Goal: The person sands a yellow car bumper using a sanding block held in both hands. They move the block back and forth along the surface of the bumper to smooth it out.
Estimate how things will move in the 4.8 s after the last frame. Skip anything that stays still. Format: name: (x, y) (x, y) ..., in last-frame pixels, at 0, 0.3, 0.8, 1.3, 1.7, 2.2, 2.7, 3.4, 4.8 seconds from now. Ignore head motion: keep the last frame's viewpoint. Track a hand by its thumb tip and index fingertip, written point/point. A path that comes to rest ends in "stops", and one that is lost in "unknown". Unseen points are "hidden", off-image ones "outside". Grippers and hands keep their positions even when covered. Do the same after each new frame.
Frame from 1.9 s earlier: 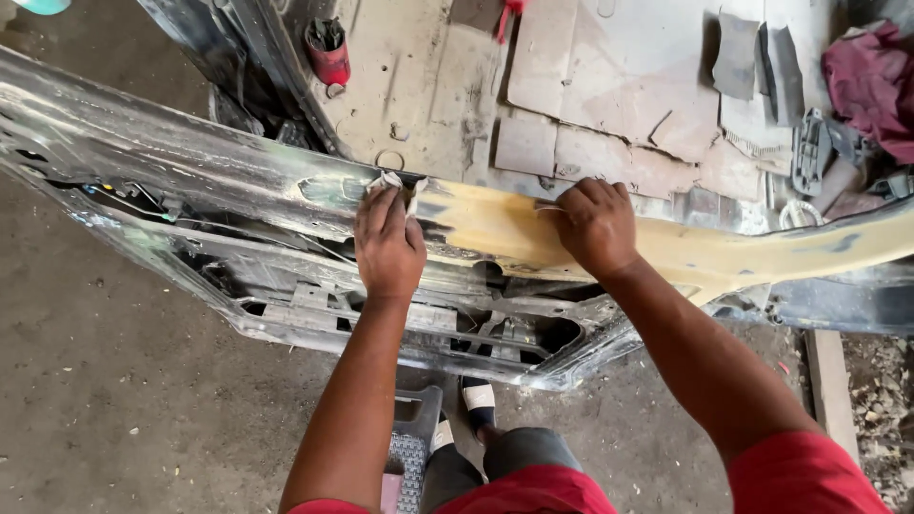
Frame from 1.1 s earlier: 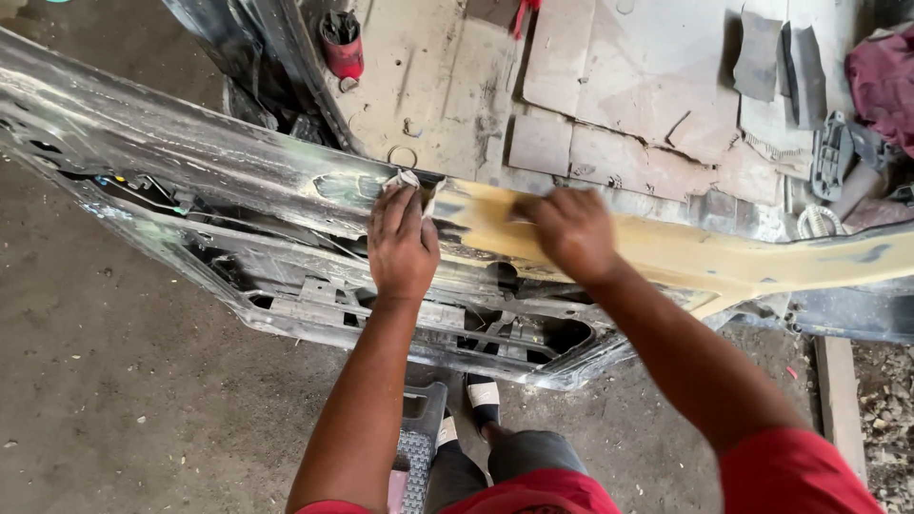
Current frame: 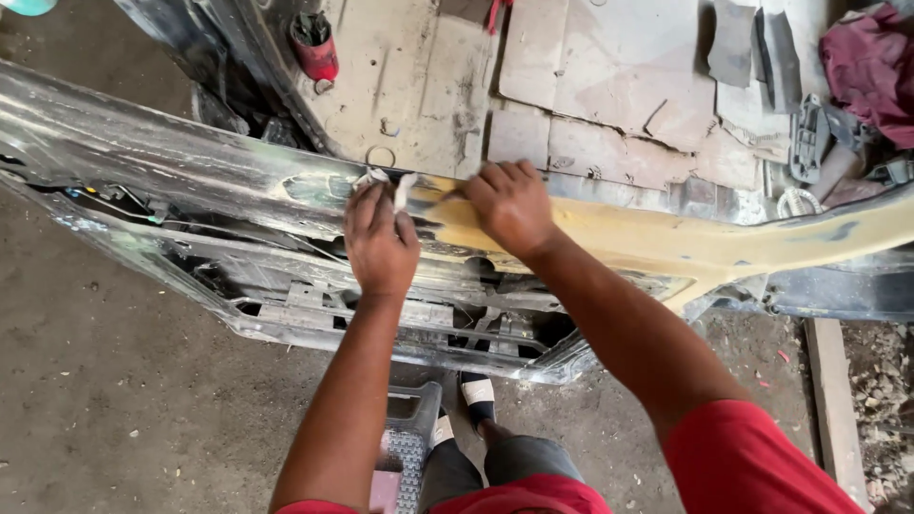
folded sandpaper piece: (458, 193) (664, 176) (686, 244) (618, 247) (601, 253) (591, 258) (592, 240) (696, 259) (753, 285)
crumpled whitish rag: (386, 184) (499, 212) (615, 239) (395, 194) (251, 259) (273, 189) (418, 199) (624, 258) (690, 251)
left hand: (395, 211)/(386, 189) (504, 213)/(513, 194) (596, 242)/(598, 235) (395, 223)/(400, 197) (261, 259)/(270, 261) (344, 190)/(312, 171) (403, 203)/(402, 192) (606, 267)/(617, 259) (684, 265)/(694, 255)
right hand: (450, 191)/(467, 189) (633, 164)/(663, 169) (670, 231)/(698, 236) (611, 246)/(625, 242) (591, 253)/(607, 245) (584, 258)/(598, 252) (590, 247)/(597, 240) (696, 268)/(704, 257) (756, 297)/(763, 278)

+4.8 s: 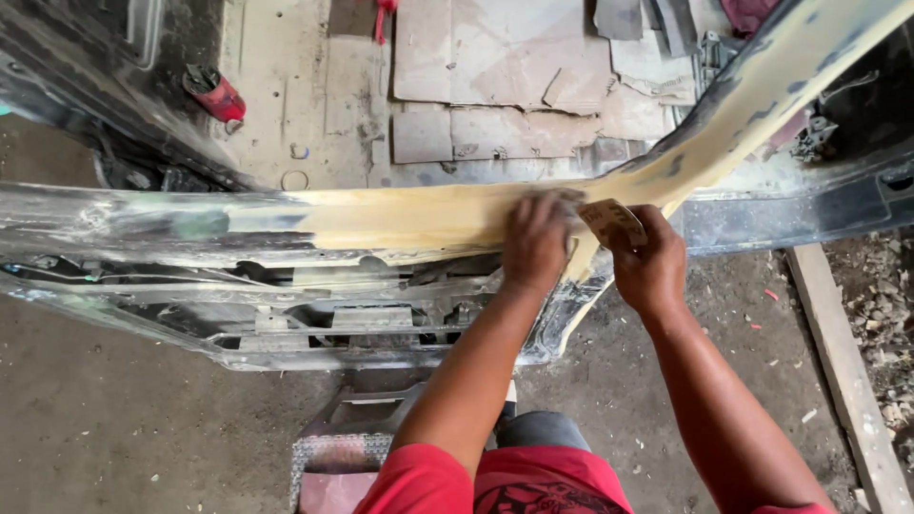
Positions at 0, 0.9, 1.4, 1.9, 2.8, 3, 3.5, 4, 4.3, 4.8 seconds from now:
folded sandpaper piece: (611, 221) (553, 204) (508, 199) (507, 193) (472, 198) (508, 193) (467, 198) (461, 193) (496, 195) (464, 197)
crumpled whitish rag: (561, 201) (471, 214) (434, 198) stops
left hand: (558, 216)/(566, 204) (473, 218)/(484, 213) (422, 213)/(423, 198) (422, 206)/(420, 189) stops
right hand: (615, 233)/(619, 213) (564, 201)/(562, 190) (512, 198)/(513, 192) (511, 189)/(522, 192) (486, 184)/(488, 191) (506, 186)/(505, 189) (472, 182)/(467, 193) (463, 185)/(474, 195) (496, 189)/(491, 199) (465, 187)/(468, 194)

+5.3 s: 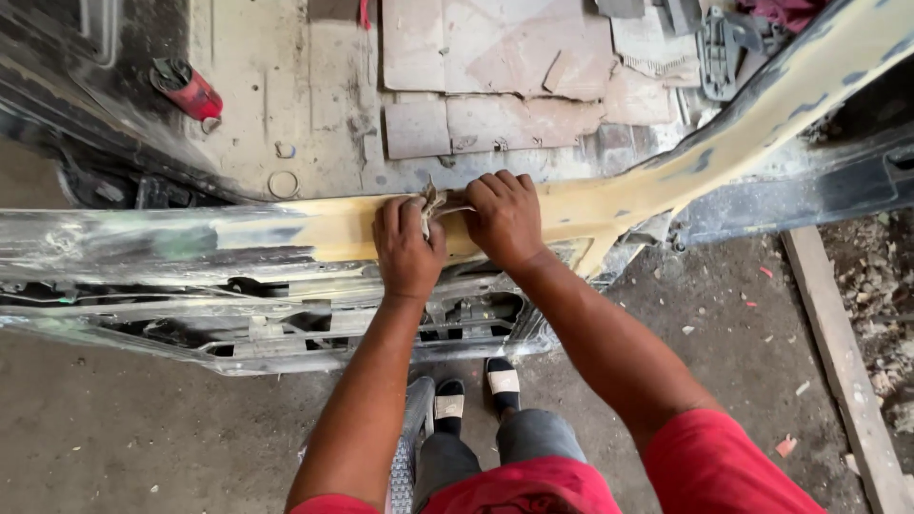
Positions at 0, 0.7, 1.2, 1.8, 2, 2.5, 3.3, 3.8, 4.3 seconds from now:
folded sandpaper piece: (456, 207) (534, 203) (496, 205) (455, 205) (533, 204) (502, 207) (688, 172) (597, 191) (553, 217)
crumpled whitish rag: (430, 206) (431, 208) (430, 208) (428, 207) (436, 207) (429, 209) (441, 216) (448, 221) (236, 232)
left hand: (432, 225)/(422, 208) (429, 222)/(420, 206) (426, 221)/(418, 204) (430, 228)/(419, 206) (430, 224)/(419, 208) (431, 224)/(419, 209) (657, 220)/(669, 202) (428, 239)/(436, 224) (239, 264)/(236, 239)
right hand: (469, 201)/(467, 205) (525, 192)/(546, 204) (489, 197)/(494, 205) (462, 202)/(468, 206) (519, 196)/(549, 206) (487, 200)/(493, 208) (679, 168)/(714, 171) (595, 195)/(614, 191) (557, 221)/(565, 213)

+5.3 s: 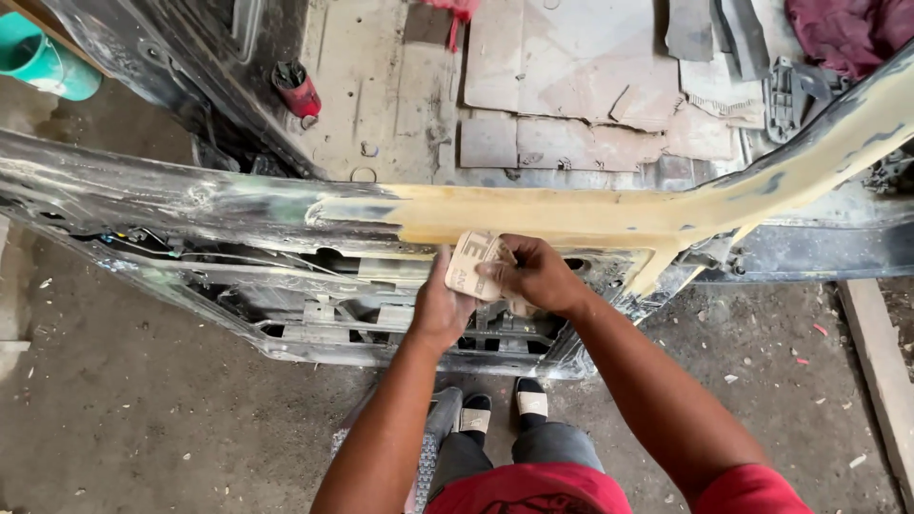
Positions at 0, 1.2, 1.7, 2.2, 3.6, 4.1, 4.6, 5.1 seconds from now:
folded sandpaper piece: (478, 266) (482, 189) (471, 188) (462, 203) (468, 192) (508, 198) (472, 194) (498, 194)
left hand: (438, 247)/(483, 248) (476, 191)/(468, 183) (464, 187)/(454, 185) (443, 199)/(451, 187) (454, 188)/(461, 182) (489, 184)/(497, 182) (465, 197)/(468, 183) (481, 183)/(491, 176)
right hand: (488, 268)/(482, 262) (530, 203)/(539, 177) (510, 209)/(532, 186) (503, 201)/(536, 184) (508, 207)/(533, 178) stops

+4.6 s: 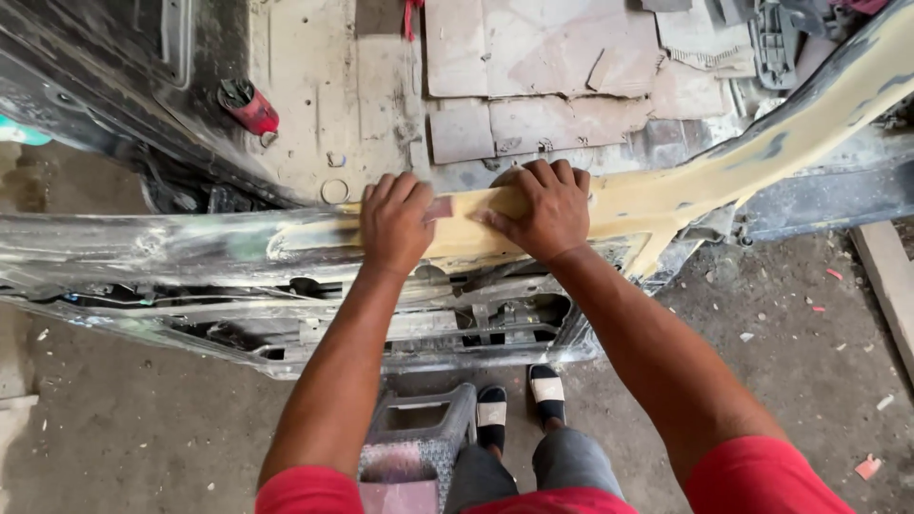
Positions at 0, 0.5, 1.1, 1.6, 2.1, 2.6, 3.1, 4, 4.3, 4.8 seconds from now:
folded sandpaper piece: (436, 208) (465, 203) (438, 198) (436, 200) (470, 197) (436, 190) (492, 175) (449, 193) (438, 202) (483, 201)
left hand: (429, 212)/(428, 198) (444, 193)/(454, 185) (426, 201)/(425, 191) (435, 202)/(425, 192) (461, 197)/(457, 186) (454, 194)/(427, 190) (495, 175)/(482, 168) (461, 199)/(444, 185) (441, 202)/(428, 196) (468, 195)/(467, 190)

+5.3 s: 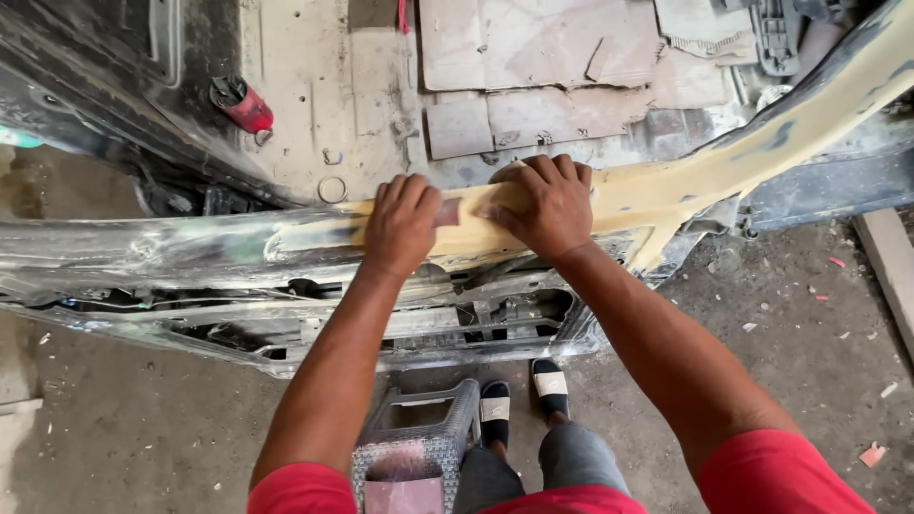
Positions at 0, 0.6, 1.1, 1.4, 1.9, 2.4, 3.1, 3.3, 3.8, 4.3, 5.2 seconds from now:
folded sandpaper piece: (446, 213) (469, 207) (439, 207) (435, 208) (483, 212) (432, 204) (459, 198) (482, 203) (373, 208) (321, 222) (236, 299)
crumpled whitish rag: hidden hidden hidden hidden hidden (572, 181) (560, 183) (557, 190) (584, 174) (379, 222) hidden
left hand: (421, 207)/(428, 205) (455, 195)/(453, 194) (437, 208)/(430, 194) (446, 204)/(428, 196) (465, 203)/(462, 201) (443, 187)/(440, 173) (457, 200)/(449, 197) (470, 198)/(465, 197) (388, 196)/(364, 205) (337, 208)/(315, 217) (254, 288)/(234, 285)
right hand: (485, 218)/(504, 184) (484, 220)/(502, 183) (485, 220)/(502, 185) (487, 211)/(504, 177) (481, 223)/(498, 182) (549, 224)/(566, 181) (564, 219)/(556, 196) (560, 221)/(552, 197) (582, 208)/(579, 182) (389, 255)/(365, 242) (277, 305)/(258, 289)

